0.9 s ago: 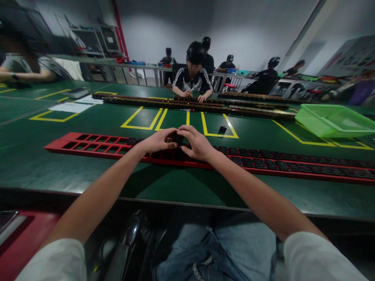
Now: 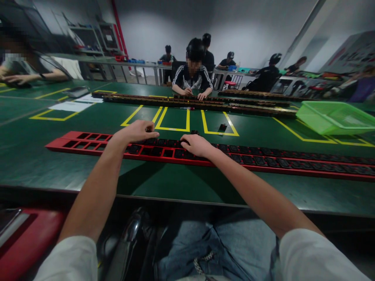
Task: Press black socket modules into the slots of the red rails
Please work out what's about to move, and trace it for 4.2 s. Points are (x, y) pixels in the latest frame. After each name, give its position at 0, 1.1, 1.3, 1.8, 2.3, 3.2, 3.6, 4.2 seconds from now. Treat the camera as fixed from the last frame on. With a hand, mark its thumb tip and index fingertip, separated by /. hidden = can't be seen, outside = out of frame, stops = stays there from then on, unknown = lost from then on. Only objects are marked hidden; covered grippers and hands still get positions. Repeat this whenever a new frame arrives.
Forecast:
black socket module: (149, 130) (153, 151) stops
left hand: (158, 135)/(151, 134) (160, 147)/(146, 146) (161, 146)/(146, 146) (157, 136)/(148, 141) (151, 145)/(147, 147) (153, 145)/(149, 146) (154, 138)/(150, 140) (159, 135)/(159, 133)
right hand: (181, 143)/(180, 143) (181, 143)/(180, 143) (181, 143)/(180, 143) (181, 143)/(180, 143) (181, 143)/(180, 143) (181, 143)/(180, 143) (184, 138)/(184, 138) (185, 137)/(186, 135)

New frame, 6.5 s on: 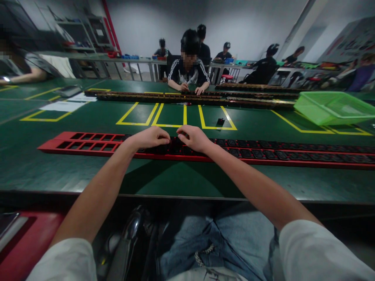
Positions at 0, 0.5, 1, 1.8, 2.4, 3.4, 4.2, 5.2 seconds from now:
long red slotted rail: (213, 154) (213, 154) (213, 154) (213, 154) (213, 154) (213, 154) (213, 154) (224, 157)
long red slotted rail: (213, 143) (213, 143) (213, 143) (213, 143) (213, 143) (213, 143) (213, 143) (225, 146)
left hand: (169, 142)/(167, 146) (166, 129)/(164, 132) (147, 114)/(151, 120) (127, 103)/(146, 113) (139, 109)/(154, 120) (168, 114)/(182, 117) (217, 142)/(211, 134) (222, 165)/(216, 139)
right hand: (179, 136)/(176, 135) (178, 136)/(176, 136) (179, 136)/(177, 138) (179, 136)/(179, 140) (178, 137)/(179, 140) (222, 118)/(219, 121) (241, 145)/(237, 137) (234, 166)/(229, 139)

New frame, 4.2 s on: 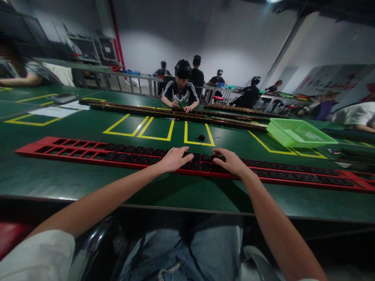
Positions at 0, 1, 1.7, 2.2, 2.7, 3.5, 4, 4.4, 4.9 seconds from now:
long red slotted rail: (202, 169) (202, 170) (180, 157) (175, 146) (186, 149) (180, 153) (158, 152) (114, 156) (91, 151)
long red slotted rail: (202, 159) (202, 159) (181, 149) (178, 141) (188, 142) (174, 140) stops
left hand: (191, 155)/(188, 148) (194, 176)/(193, 152) (157, 161)/(160, 143) (153, 149)/(156, 134) (164, 149)/(159, 141) (164, 156)/(158, 147) (149, 156)/(142, 147) (112, 161)/(106, 150) (84, 157)/(79, 148)
right hand: (213, 159)/(211, 152) (206, 179)/(205, 153) (171, 163)/(170, 143) (164, 152)/(164, 134) (240, 162)/(239, 149) (249, 163)/(244, 158) (244, 165)/(241, 158) (216, 171)/(215, 164) (186, 170)/(188, 164)

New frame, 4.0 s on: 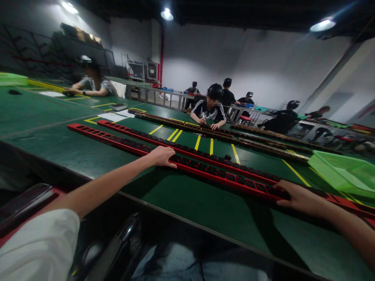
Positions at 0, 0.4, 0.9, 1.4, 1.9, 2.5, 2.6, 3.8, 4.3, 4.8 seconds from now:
long red slotted rail: (186, 165) (152, 161) (136, 153) (136, 155) (153, 161) (160, 166) stops
left hand: (177, 167)/(172, 157) (147, 164)/(144, 154) (128, 156)/(126, 148) (130, 156)/(128, 149) (195, 176)/(193, 171) (216, 181)/(206, 182) (216, 181)/(206, 182) (216, 183)/(205, 182) (215, 180)/(205, 181) (215, 180)/(204, 180)
right hand: (278, 201)/(273, 191) (243, 199)/(242, 191) (211, 189)/(213, 183) (214, 184)/(215, 180) (255, 196)/(252, 198) (257, 202)/(252, 199) (256, 202)/(252, 199) (254, 200)/(248, 196) stops

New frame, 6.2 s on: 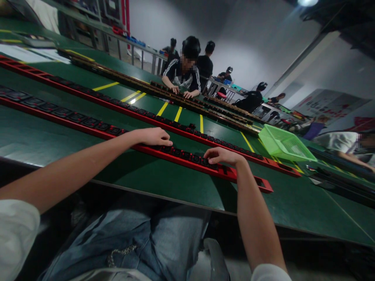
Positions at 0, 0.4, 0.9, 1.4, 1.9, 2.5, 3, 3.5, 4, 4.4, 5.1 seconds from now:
right hand: (208, 163)/(205, 159) (208, 162)/(204, 159) (206, 160)/(203, 158) (206, 159)/(202, 156) stops

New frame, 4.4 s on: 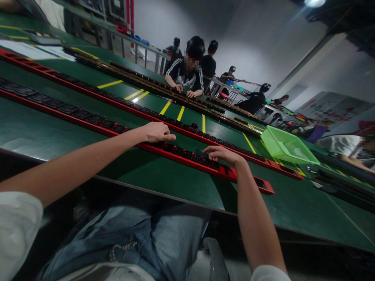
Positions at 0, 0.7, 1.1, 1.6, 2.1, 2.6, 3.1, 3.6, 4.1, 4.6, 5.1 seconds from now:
left hand: (177, 138)/(161, 139) (176, 139)/(161, 139) (176, 138)/(161, 140) (173, 130)/(163, 141) (172, 129)/(161, 141) (172, 129)/(161, 141) (172, 131)/(162, 141) (171, 134)/(163, 143) (169, 136)/(163, 143) stops
right hand: (209, 156)/(203, 154) (208, 156)/(203, 154) (208, 156)/(203, 154) (208, 156)/(203, 153) (208, 156)/(203, 154) (208, 156)/(203, 154) (208, 156)/(203, 154) (208, 156)/(203, 154) (208, 156)/(202, 154) (207, 159)/(202, 156) (207, 163)/(208, 161)

